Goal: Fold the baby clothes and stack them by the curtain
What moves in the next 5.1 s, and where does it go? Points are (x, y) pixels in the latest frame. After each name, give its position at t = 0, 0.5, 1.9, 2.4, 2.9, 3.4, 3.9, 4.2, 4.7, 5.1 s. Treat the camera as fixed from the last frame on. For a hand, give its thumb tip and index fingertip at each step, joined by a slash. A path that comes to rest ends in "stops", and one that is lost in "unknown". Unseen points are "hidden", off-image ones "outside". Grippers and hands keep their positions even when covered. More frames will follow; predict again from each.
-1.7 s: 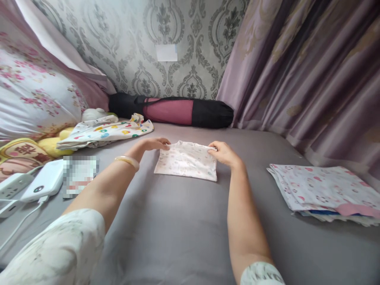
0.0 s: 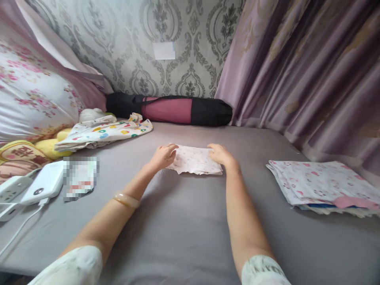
left hand: (175, 153)/(180, 149) (189, 155)/(190, 150) (180, 150)/(176, 145) (177, 149)/(175, 145) (174, 147)/(175, 145) (169, 145)/(172, 142) (162, 147)/(167, 141) (160, 146)/(164, 140) stops
right hand: (210, 153)/(205, 148) (191, 157)/(190, 149) (204, 154)/(210, 150) (201, 155)/(205, 149) (191, 156)/(194, 150) (180, 155)/(184, 149) (174, 153)/(178, 147) (173, 153)/(177, 147) (167, 151)/(171, 146) (161, 154)/(165, 146)

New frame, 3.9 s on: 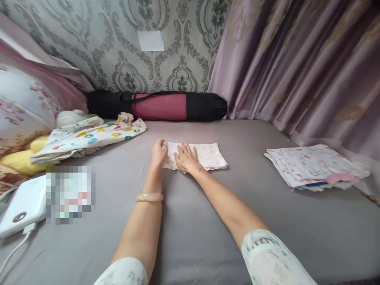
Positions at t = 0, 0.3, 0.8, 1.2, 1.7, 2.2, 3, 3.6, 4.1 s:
left hand: (162, 147)/(165, 140) (160, 146)/(163, 140) (159, 146)/(162, 140) (157, 145)/(160, 139) (179, 147)/(182, 141) (189, 150)/(186, 145) (186, 150)/(179, 146) (188, 149)/(181, 144) (191, 153)/(184, 147)
right hand: (176, 153)/(179, 146) (175, 153)/(178, 146) (169, 151)/(171, 145) (162, 155)/(164, 146) (187, 150)/(187, 144) (193, 151)/(192, 145) (204, 149)/(207, 144) (201, 148)/(205, 143) (197, 152)/(200, 146)

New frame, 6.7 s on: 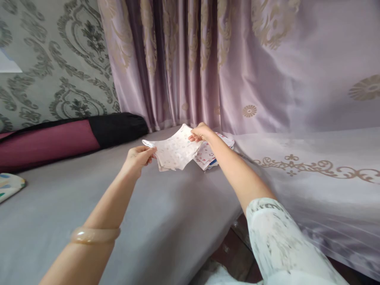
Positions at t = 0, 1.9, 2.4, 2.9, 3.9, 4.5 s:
pale pink patterned baby garment: (175, 150) (213, 139) (215, 138) (216, 137) (155, 155) (155, 155)
left hand: (157, 149)/(154, 153) (210, 152)/(205, 154) (210, 154)/(206, 157) (210, 154)/(205, 158) (176, 166)/(176, 169) (109, 184)/(114, 183)
right hand: (190, 136)/(189, 135) (219, 139)/(222, 134) (218, 136)/(221, 136) (210, 140)/(214, 138) (204, 144)/(205, 143) unknown

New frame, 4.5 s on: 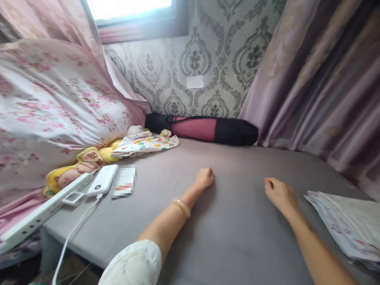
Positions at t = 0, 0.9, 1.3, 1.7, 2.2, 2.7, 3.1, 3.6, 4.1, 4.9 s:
white baby shirt with colorful letters: (147, 144) (147, 144) (147, 144) (152, 142) (157, 139) (187, 149) (201, 168) (215, 173) (231, 193) (228, 193)
left hand: (211, 173)/(213, 174) (143, 151)/(145, 150) (118, 153)/(112, 148) unknown

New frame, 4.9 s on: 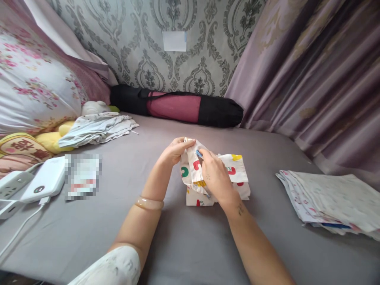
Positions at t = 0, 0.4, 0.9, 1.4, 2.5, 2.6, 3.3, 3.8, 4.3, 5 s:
white baby shirt with colorful letters: (211, 179) (210, 175) (214, 179) (214, 179) (223, 164) (221, 162) (205, 140) (209, 122) (211, 128) (201, 112)
left hand: (200, 141)/(193, 144) (203, 150)/(202, 141) (207, 152)/(208, 151) (213, 151)/(210, 154) (203, 150)/(199, 152) (198, 141)/(194, 144) (164, 38)/(169, 47) (173, 62)/(174, 65) (178, 76)/(176, 78) outside/(142, 3)
right hand: (207, 160)/(196, 152) (226, 151)/(217, 141) (231, 153)/(225, 153) (231, 153)/(226, 152) (265, 144)/(260, 142) (265, 142)/(259, 140) (289, 54)/(282, 61) (271, 73)/(268, 75) (261, 86)/(264, 94) (326, 34)/(296, 38)

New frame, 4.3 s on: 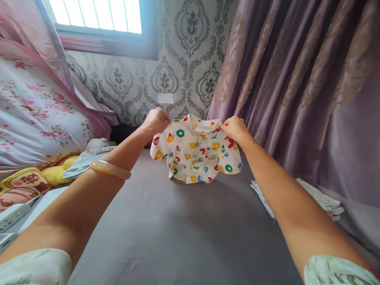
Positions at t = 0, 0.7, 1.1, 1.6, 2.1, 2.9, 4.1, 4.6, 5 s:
white baby shirt with colorful letters: (194, 152) (185, 142) (188, 148) (186, 212) (183, 208) (179, 204) stops
left hand: (170, 123)/(169, 123) (155, 101)/(158, 103) (128, 84)/(140, 75) (162, 150)/(166, 145) (164, 166)/(167, 165) (164, 162)/(161, 164) (155, 161)/(151, 164) (148, 162)/(143, 165) unknown
right hand: (217, 126)/(219, 129) (224, 112)/(219, 111) (264, 104)/(257, 92) (212, 147)/(210, 148) (202, 163)/(200, 164) (196, 163)/(195, 165) (208, 165)/(209, 168) (214, 166)/(217, 170) (218, 170)/(216, 171)

